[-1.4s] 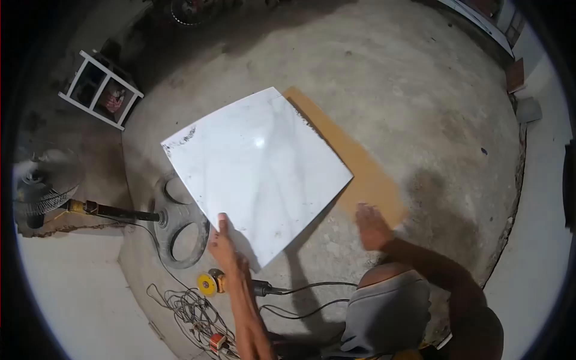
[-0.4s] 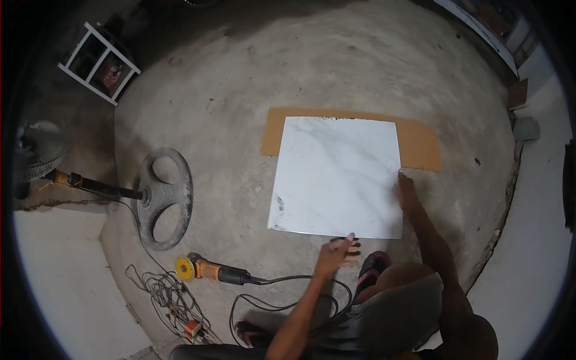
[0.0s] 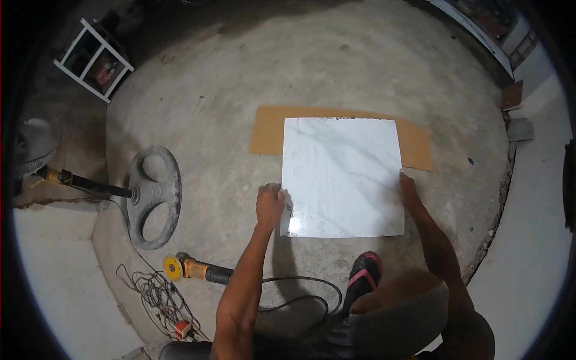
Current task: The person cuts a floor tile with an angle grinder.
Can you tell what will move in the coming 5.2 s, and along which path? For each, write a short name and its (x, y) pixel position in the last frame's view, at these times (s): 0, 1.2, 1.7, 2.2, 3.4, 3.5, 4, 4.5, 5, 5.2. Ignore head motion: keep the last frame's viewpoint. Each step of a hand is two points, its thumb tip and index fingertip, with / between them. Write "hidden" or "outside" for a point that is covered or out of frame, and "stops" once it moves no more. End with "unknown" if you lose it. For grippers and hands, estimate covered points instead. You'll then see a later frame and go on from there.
white marble-pattern floor tile: (343, 175) (337, 182) (341, 181) (338, 185) stops
brown cardboard sheet: (342, 112) (347, 117) (348, 119) (341, 122) (333, 124) stops
orange corded angle grinder: (202, 271) (202, 271) (202, 271) (202, 271) (202, 271) (194, 275) (202, 269) (197, 211) (265, 125) (263, 123)
left hand: (280, 190)/(274, 187) (277, 133)/(274, 122) (334, 124)/(325, 104) (329, 131)/(318, 109) (160, 251)/(157, 249) (174, 272)/(173, 277) (213, 267)/(208, 275) (213, 236)/(192, 229) (277, 158)/(266, 157) (282, 155)/(276, 154)
right hand: (401, 168)/(396, 181) (393, 195)/(401, 197) (390, 230)/(398, 230) (392, 231)/(398, 235) (157, 260)/(168, 252) (167, 259)/(175, 249) (199, 281)/(211, 270) (185, 214)/(192, 218) (255, 121)/(271, 120) (255, 126)/(272, 120)

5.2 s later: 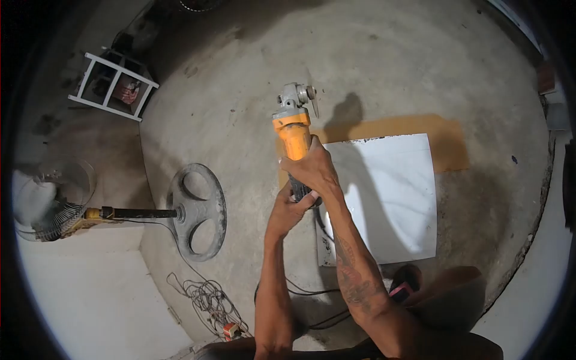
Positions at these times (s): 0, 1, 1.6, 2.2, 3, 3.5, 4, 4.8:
orange corded angle grinder: (296, 147) (284, 196) (299, 190) (296, 186) (311, 174) (226, 205) (218, 233) (193, 259)
left hand: (317, 191)/(312, 185) (231, 206)/(260, 197) (290, 218)/(305, 225) (281, 220)/(304, 219) (307, 266)/(304, 242) (200, 261)/(230, 231) (212, 267)/(232, 243) (191, 312)/(191, 255)
right hand: (286, 161)/(305, 147) (250, 207)/(267, 198) (277, 218)/(301, 200) (273, 226)/(301, 205) (272, 219)/(301, 196) (226, 238)/(245, 211) (230, 269)/(235, 243) (228, 311)/(230, 277)

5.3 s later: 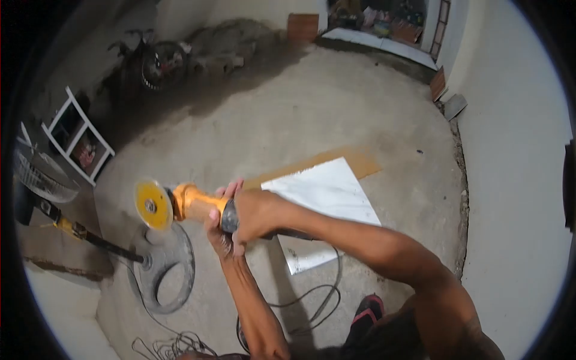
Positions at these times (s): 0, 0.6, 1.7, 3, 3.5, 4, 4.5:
white marble-pattern floor tile: (321, 203) (321, 203) (319, 191) (365, 96) (392, 67) (376, 74) (309, 74)
brown cardboard sheet: (301, 165) (251, 197) (305, 158) (311, 127) (325, 102) (325, 115) (271, 106)
orange corded angle grinder: (205, 210) (281, 140) (415, 237) (443, 197) (447, 186) (436, 187) (391, 88)
left hand: (212, 210)/(225, 185) (260, 211)/(255, 213) (269, 183)/(260, 175) (304, 141)/(295, 147) (335, 116)/(321, 123) (341, 112)/(320, 123) (280, 85)/(273, 101)
right hand: (243, 237)/(243, 211) (287, 168)/(296, 167) (412, 262)/(421, 250) (452, 209)/(454, 217) (447, 183)/(436, 203) (435, 181)/(424, 189) (382, 89)/(384, 96)

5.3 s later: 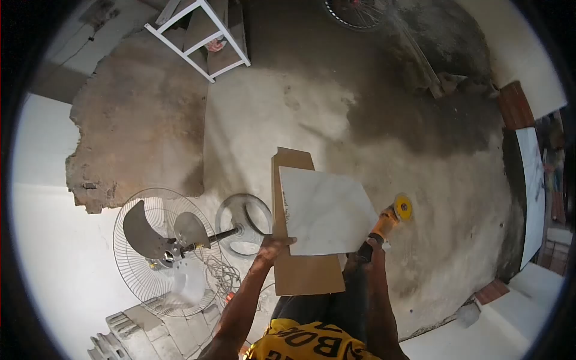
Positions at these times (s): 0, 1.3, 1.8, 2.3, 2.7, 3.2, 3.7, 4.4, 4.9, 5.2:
white marble-pattern floor tile: (324, 212) (232, 81) (236, 103) (242, 113) (246, 115) (245, 116) (245, 117) (241, 114) stops
brown cardboard sheet: (280, 216) (221, 113) (225, 125) (225, 125) (226, 117) (227, 115) (226, 120) (223, 120) stops
orange corded angle grinder: (382, 229) (259, 72) (259, 102) (258, 115) (257, 116) (240, 102) (231, 100) (232, 100) (239, 97) (238, 93)
left hand: (294, 238)/(288, 243) (217, 97)/(215, 104) (222, 123)/(220, 129) (222, 134)/(223, 138) (221, 135)/(218, 137) (221, 134)/(211, 134) (236, 142)/(234, 142) (240, 132)/(240, 137) (243, 132)/(244, 137) (245, 133)/(244, 139)
right hand: (368, 240)/(366, 240) (254, 78)/(256, 79) (256, 107)/(257, 108) (254, 122)/(256, 124) (254, 125)/(257, 125) (243, 114)/(244, 112) (237, 105)/(241, 103) (239, 101)/(240, 103) (246, 97)/(246, 100) (247, 93)/(247, 96)

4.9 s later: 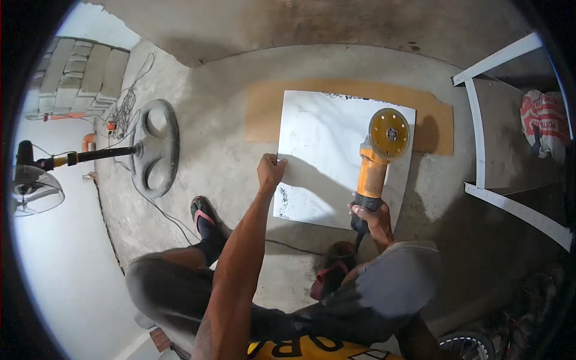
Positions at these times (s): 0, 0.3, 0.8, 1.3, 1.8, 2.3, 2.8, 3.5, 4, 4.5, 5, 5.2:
orange corded angle grinder: (372, 178) (386, 180) (385, 175) (350, 124) (200, 78) (234, 137) (237, 137) (254, 139) (261, 136) (262, 133) (255, 136) (253, 138)
left hand: (285, 162)/(277, 160) (286, 162)/(274, 159) (292, 170)/(277, 163) (314, 149)/(317, 172) (223, 144)/(230, 121) (247, 181)/(255, 178) (248, 182)/(249, 174) (260, 181)/(258, 175) (258, 198)/(265, 181) (262, 191)/(261, 175) stops
right hand: (357, 208)/(357, 196) (366, 218)/(366, 203) (371, 223)/(370, 210) (336, 165)/(331, 153) (207, 127)/(212, 116) (223, 166)/(233, 149) (227, 164)/(240, 150) (240, 164)/(253, 150) (246, 158)/(254, 150) (250, 154)/(256, 147) (241, 158)/(249, 151) (240, 160)/(249, 153)

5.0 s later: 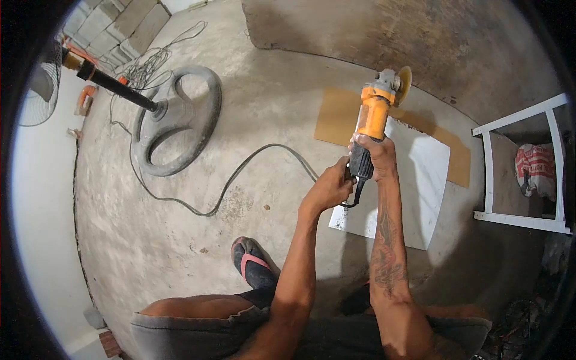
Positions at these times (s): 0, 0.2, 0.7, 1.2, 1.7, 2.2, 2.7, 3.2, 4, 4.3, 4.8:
orange corded angle grinder: (373, 121) (370, 122) (371, 124) (371, 124) (369, 124) (366, 128) (365, 128) (368, 132) stops
left hand: (351, 182)/(352, 164) (350, 182)/(350, 167) (350, 184)/(353, 170) (363, 175)/(356, 171) (360, 168)/(356, 170) (366, 173)/(357, 174) (366, 172)/(359, 179) (370, 176)/(359, 181) (372, 179)/(358, 181) (372, 179)/(359, 180) (352, 188)/(355, 181)
right hand: (358, 137)/(357, 135) (356, 138)/(355, 137) (357, 138)/(355, 137) (357, 139)/(357, 140) (353, 140)/(357, 139) (353, 143)/(354, 145) (351, 145)/(352, 143) (354, 148)/(352, 150) stops

